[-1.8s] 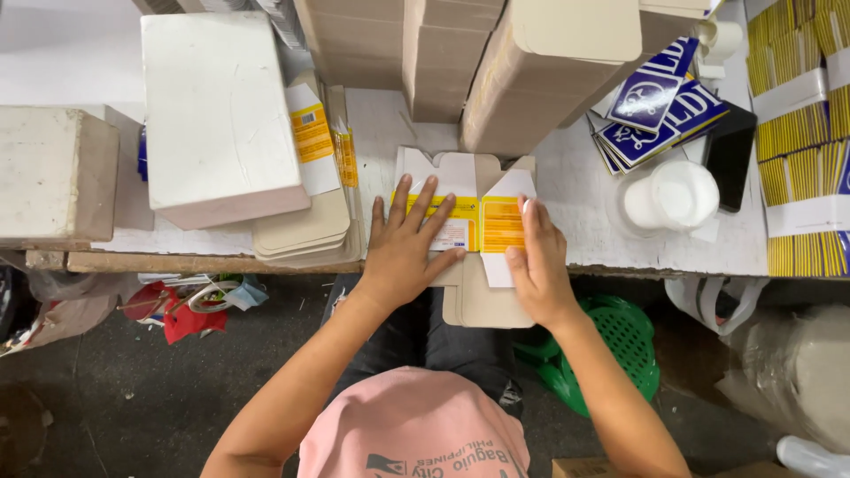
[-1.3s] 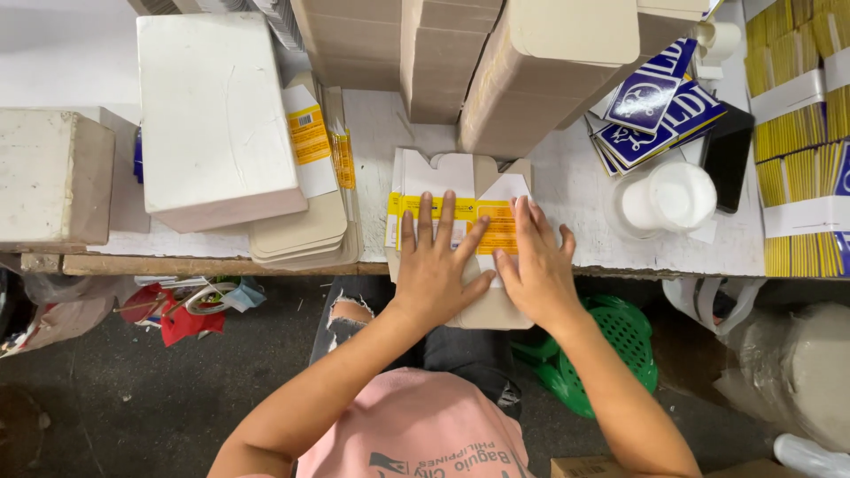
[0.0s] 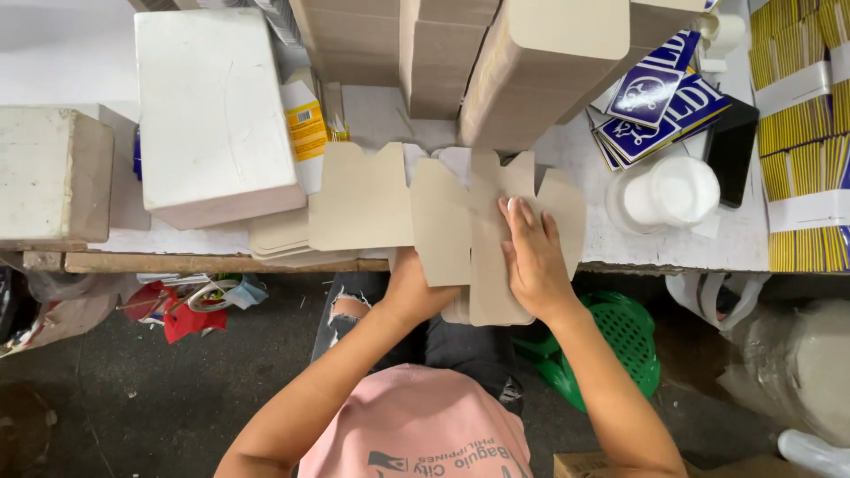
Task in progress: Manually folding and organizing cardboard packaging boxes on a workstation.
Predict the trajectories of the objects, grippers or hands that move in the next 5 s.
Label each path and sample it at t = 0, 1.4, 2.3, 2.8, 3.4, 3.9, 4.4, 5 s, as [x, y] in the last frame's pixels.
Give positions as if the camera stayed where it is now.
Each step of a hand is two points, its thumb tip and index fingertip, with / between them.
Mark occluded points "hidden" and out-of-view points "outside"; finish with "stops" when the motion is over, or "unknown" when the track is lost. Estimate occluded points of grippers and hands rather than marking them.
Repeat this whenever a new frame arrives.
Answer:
cardboard box blank with yellow label: [454, 223] [492, 231] [475, 234] [477, 236] hidden hidden hidden hidden
cardboard box blank with yellow label: [567, 24] [567, 24] [567, 24] [561, 17] [450, 230] [487, 226] [486, 233] [479, 235]
left hand: [469, 263]/[469, 243] [464, 254]/[449, 192] [491, 277]/[490, 216] [490, 277]/[486, 218] [477, 274]/[477, 246] [461, 239]/[459, 177] [461, 254]/[446, 194] [459, 256]/[445, 195]
right hand: [506, 247]/[515, 201] [539, 272]/[517, 246] [500, 249]/[517, 202] [561, 64]/outside [502, 298]/[505, 238] [499, 255]/[529, 198] [509, 241]/[486, 220] [545, 247]/[563, 193]

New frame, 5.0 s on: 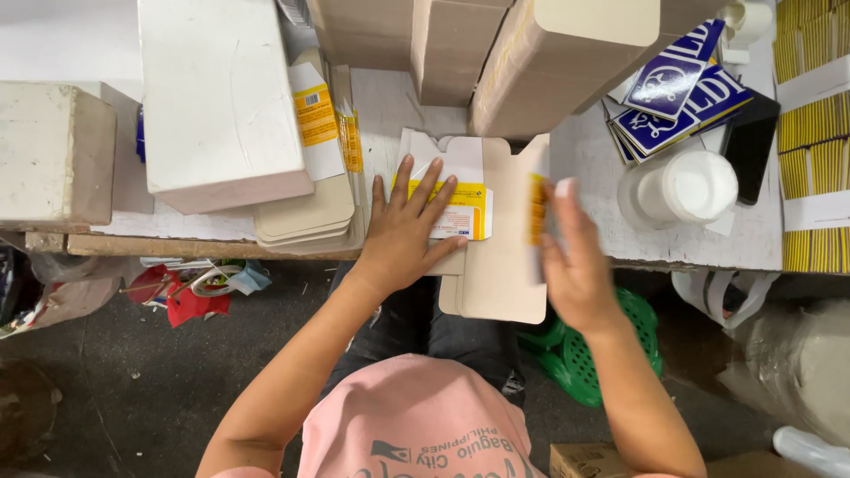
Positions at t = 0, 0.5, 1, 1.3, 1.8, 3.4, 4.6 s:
cardboard box blank with yellow label: [598, 19] [598, 19] outside [575, 40] [469, 209] [499, 220] [484, 223]
left hand: [463, 245]/[451, 182] [497, 265]/[490, 201] [498, 269]/[495, 207] [496, 266]/[494, 204] [471, 256]/[477, 235] [469, 237]/[463, 180] [496, 260]/[496, 201]
right hand: [552, 237]/[573, 182] [504, 244]/[529, 188] [604, 43]/outside [686, 192]/[667, 162] [507, 256]/[527, 208] [571, 254]/[556, 217] [594, 37]/outside

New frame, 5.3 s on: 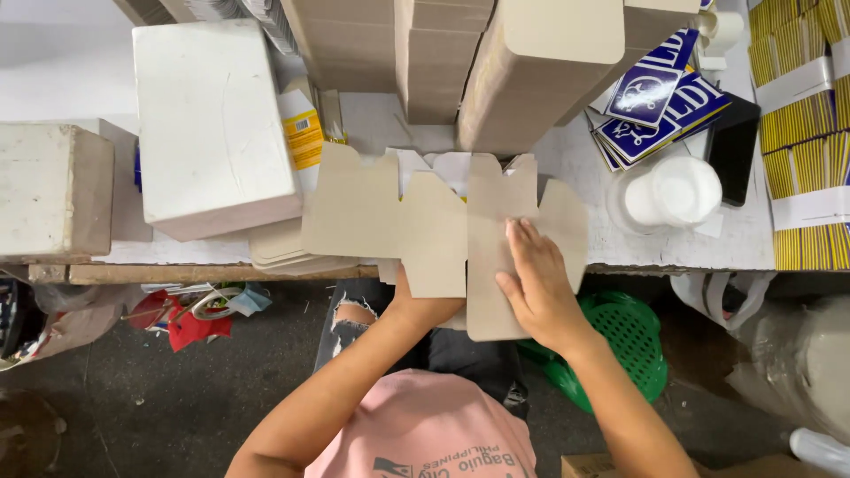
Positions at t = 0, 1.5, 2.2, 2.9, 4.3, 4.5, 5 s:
cardboard box blank with yellow label: [452, 228] [494, 235] [487, 238] [489, 237] [474, 241] [474, 241] hidden
cardboard box blank with yellow label: [563, 27] [563, 27] [563, 27] [563, 27] [558, 15] [552, 2] [455, 227]
left hand: [478, 271]/[473, 241] [459, 257]/[438, 195] [462, 257]/[446, 199] [463, 255]/[447, 199] [491, 279]/[486, 220] [488, 279]/[482, 224] [479, 276]/[474, 247]
right hand: [500, 279]/[508, 226] [641, 223]/[670, 198] [497, 229]/[485, 212] [532, 271]/[511, 248] [553, 64]/outside [613, 10]/outside [497, 281]/[509, 230]

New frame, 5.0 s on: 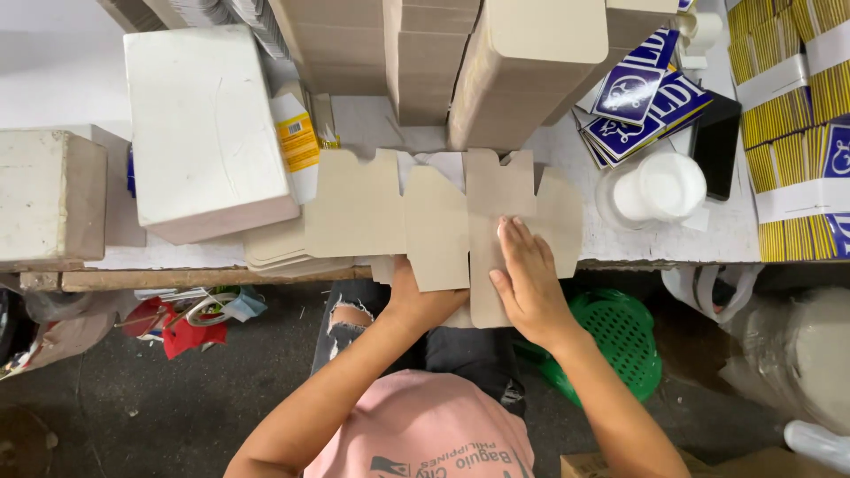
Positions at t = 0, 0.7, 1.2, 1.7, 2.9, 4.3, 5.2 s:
cardboard box blank with yellow label: [449, 223] [479, 228] [478, 230] [483, 229] [470, 235] hidden hidden
cardboard box blank with yellow label: [547, 27] [547, 27] [547, 27] [547, 27] [546, 18] [477, 231] [483, 231]
left hand: [474, 272]/[469, 243] [451, 248]/[438, 190] [451, 248]/[441, 193] [448, 249]/[438, 195] [489, 278]/[484, 220] [445, 243]/[438, 193] [454, 259]/[432, 192]
right hand: [492, 276]/[503, 225] [511, 233]/[491, 203] [503, 225]/[479, 204] [592, 248]/[592, 203] [555, 70]/outside [561, 226]/[596, 174] [643, 217]/[663, 198]

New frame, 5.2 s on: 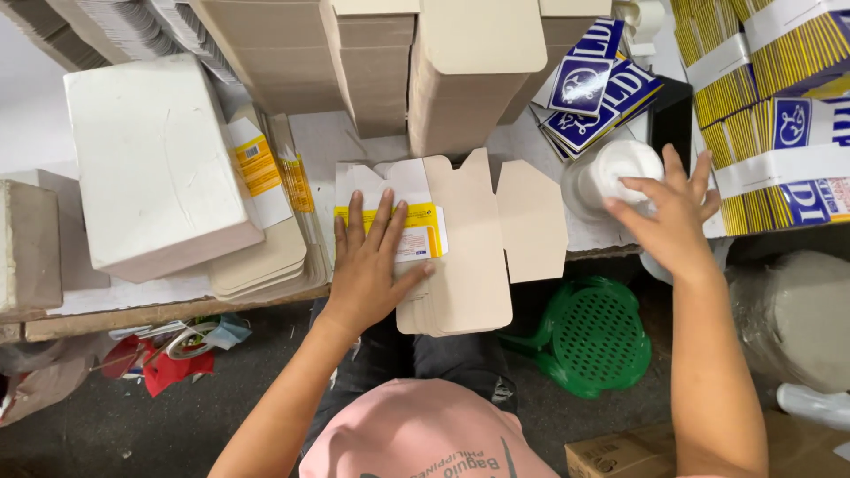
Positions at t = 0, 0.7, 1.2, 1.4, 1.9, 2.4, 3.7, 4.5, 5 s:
cardboard box blank with yellow label: [483, 33] [483, 33] [483, 33] [483, 33] [483, 33] [483, 33] [421, 234] [442, 242] [447, 242]
left hand: [427, 267]/[399, 203] [430, 262]/[412, 210] [430, 261]/[413, 208] [429, 260]/[412, 208] [429, 263]/[412, 211] [459, 279]/[445, 222] [397, 261]/[404, 236] [424, 265]/[400, 207] [423, 263]/[399, 208]
right hand: [611, 208]/[629, 187] [463, 231]/[449, 216] [471, 251]/[452, 240] [498, 266]/[478, 246] [470, 248]/[475, 201] [468, 245]/[487, 183] [466, 265]/[480, 218] [470, 236]/[446, 220] [480, 284]/[451, 265]

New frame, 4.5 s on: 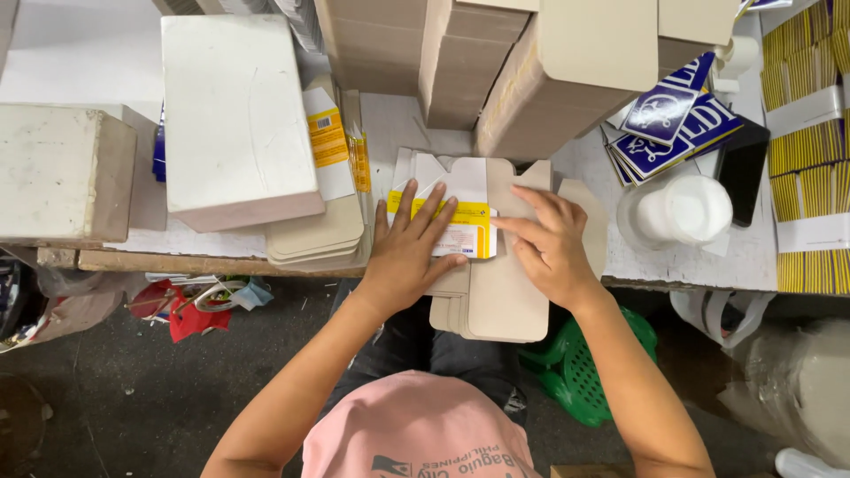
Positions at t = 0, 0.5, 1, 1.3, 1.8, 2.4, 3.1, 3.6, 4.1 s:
cardboard box blank with yellow label: [598, 40] [598, 40] [598, 40] [598, 40] [598, 40] [493, 220] [496, 235] stops
left hand: [465, 261]/[451, 200] [464, 259]/[450, 201] [463, 260]/[448, 201] [476, 264]/[464, 210] [499, 283]/[495, 226] [494, 274]/[486, 253] [475, 252]/[464, 186] [467, 261]/[455, 196] [469, 258]/[455, 197]
right hand: [516, 240]/[496, 220] [520, 289]/[495, 266] [541, 257]/[566, 205] [505, 258]/[525, 215] [585, 89]/outside [548, 362]/[530, 322] [511, 266]/[545, 207] [519, 243]/[496, 222] [518, 279]/[494, 255]

